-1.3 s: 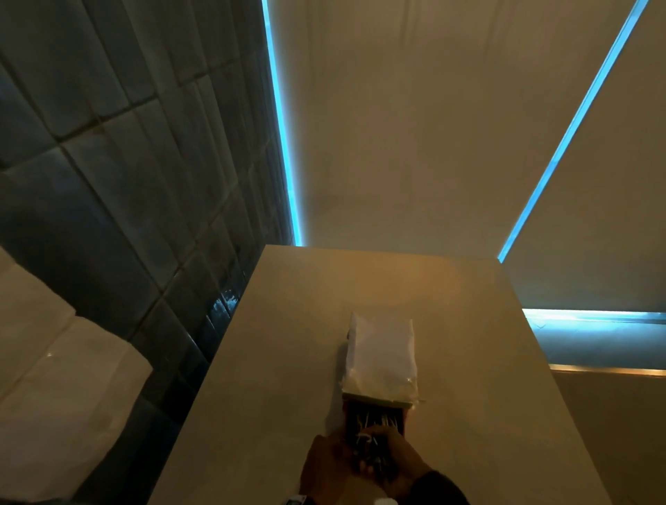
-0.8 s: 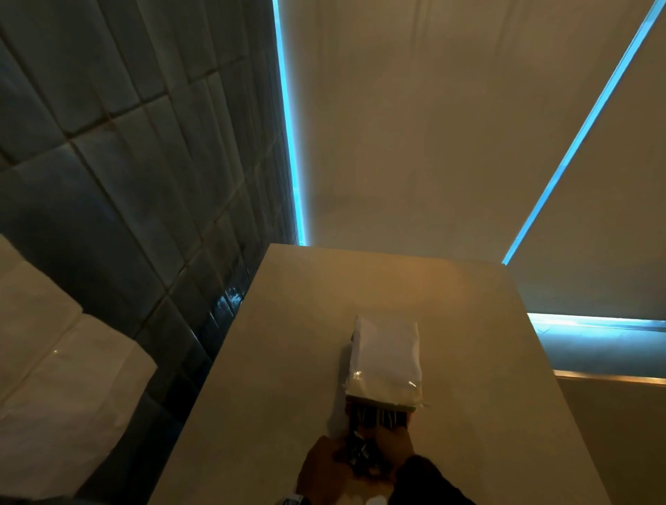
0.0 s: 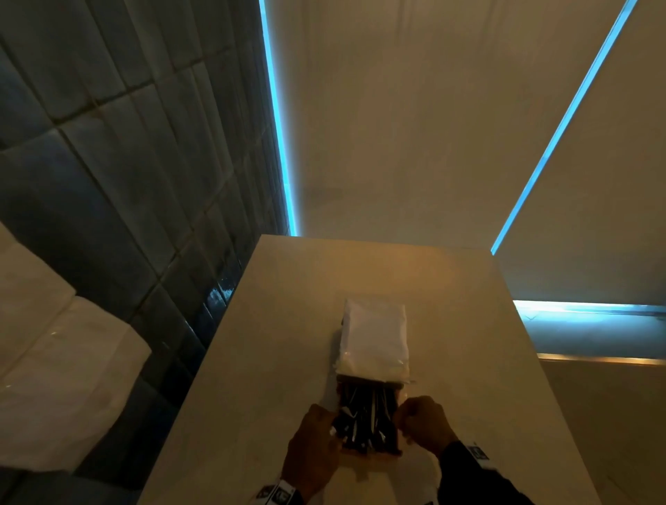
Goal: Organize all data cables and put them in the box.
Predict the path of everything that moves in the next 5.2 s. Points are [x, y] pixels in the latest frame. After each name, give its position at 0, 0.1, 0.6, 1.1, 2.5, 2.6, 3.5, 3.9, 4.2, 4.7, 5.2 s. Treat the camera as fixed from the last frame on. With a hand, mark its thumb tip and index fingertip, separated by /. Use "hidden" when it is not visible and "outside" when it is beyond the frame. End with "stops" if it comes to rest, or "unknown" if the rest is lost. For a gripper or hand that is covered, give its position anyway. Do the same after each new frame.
left hand: [343, 428]/[343, 416] [341, 426]/[344, 426] [344, 426]/[344, 425] [337, 427]/[343, 425] [355, 408]/[352, 393] [357, 407]/[352, 390] [358, 435]/[349, 418] [378, 443]/[352, 402] [379, 446]/[353, 404] [352, 444]/[352, 431] [358, 419]/[351, 425]
right hand: [405, 423]/[399, 431] [405, 424]/[399, 427] [399, 427]/[400, 434] [394, 413]/[399, 425] [372, 410]/[384, 433] [370, 429]/[381, 437] [372, 430]/[378, 418] [370, 434]/[381, 425] [382, 448]/[387, 435] [391, 439]/[394, 443] [366, 445]/[378, 436]

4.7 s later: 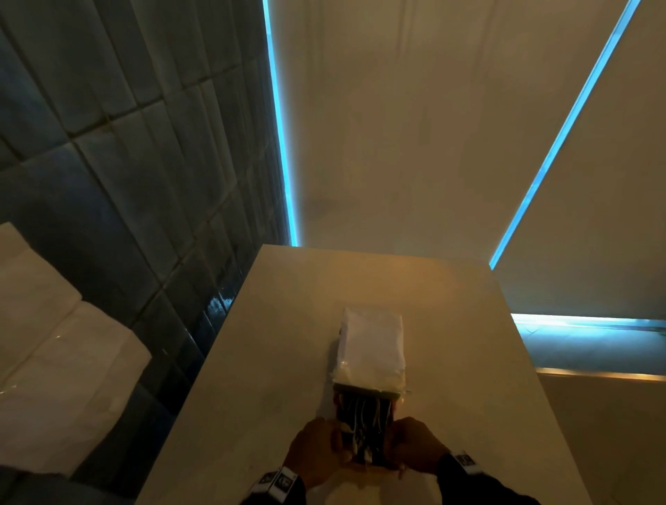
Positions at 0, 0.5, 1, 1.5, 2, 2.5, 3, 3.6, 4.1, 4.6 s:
bundle of black and white data cables: [366, 428] [366, 426] [369, 425] [370, 423] [370, 424] [367, 432] [365, 432] [364, 426] [364, 423] [366, 405]
orange-brown sliding box tray: [366, 432] [365, 432] [367, 433] [368, 432] [366, 432] [367, 434] [365, 434] [363, 431] [363, 430] [366, 413]
left hand: [348, 454]/[347, 441] [354, 429]/[347, 435] [371, 443]/[368, 442] [361, 439]/[362, 437] [367, 415]/[356, 402] [356, 403]/[344, 409] [355, 403]/[347, 409] [350, 442]/[329, 439] [346, 443]/[329, 441] [350, 416]/[347, 404]
right hand: [387, 450]/[389, 453] [361, 455]/[374, 447] [367, 451]/[377, 443] [371, 442]/[387, 446] [363, 443]/[378, 439] [375, 404]/[388, 433] [385, 413]/[392, 424] [370, 441]/[383, 435] [374, 433]/[396, 447] [379, 420]/[393, 420]

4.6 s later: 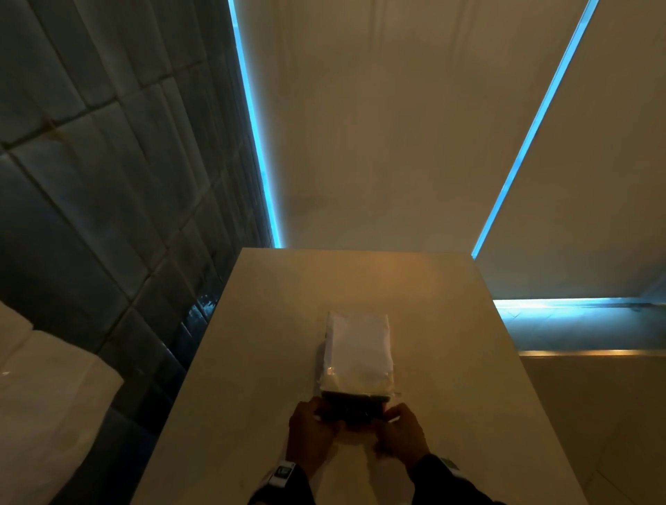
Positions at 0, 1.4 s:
left hand: [340, 423]/[336, 411] [330, 412]/[322, 393]

